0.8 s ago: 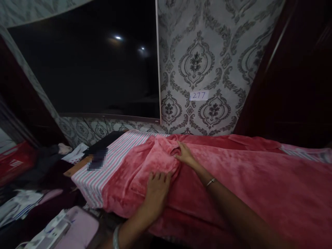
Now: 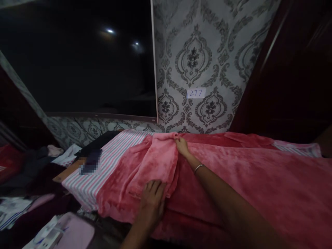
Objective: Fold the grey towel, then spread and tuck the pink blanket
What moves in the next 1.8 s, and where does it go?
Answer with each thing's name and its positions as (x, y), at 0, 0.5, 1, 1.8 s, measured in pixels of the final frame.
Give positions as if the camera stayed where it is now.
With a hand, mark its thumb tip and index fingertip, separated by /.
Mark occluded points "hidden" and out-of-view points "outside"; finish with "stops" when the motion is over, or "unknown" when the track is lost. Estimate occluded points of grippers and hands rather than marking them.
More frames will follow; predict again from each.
pink fleece blanket: (231, 180) (234, 182) (240, 184) (247, 187)
left hand: (159, 197)/(168, 184) (182, 198)/(188, 195) (191, 207)/(194, 196) (195, 206)/(198, 198)
right hand: (175, 140)/(173, 140) (183, 142)/(183, 143) (187, 145)/(187, 143) unknown

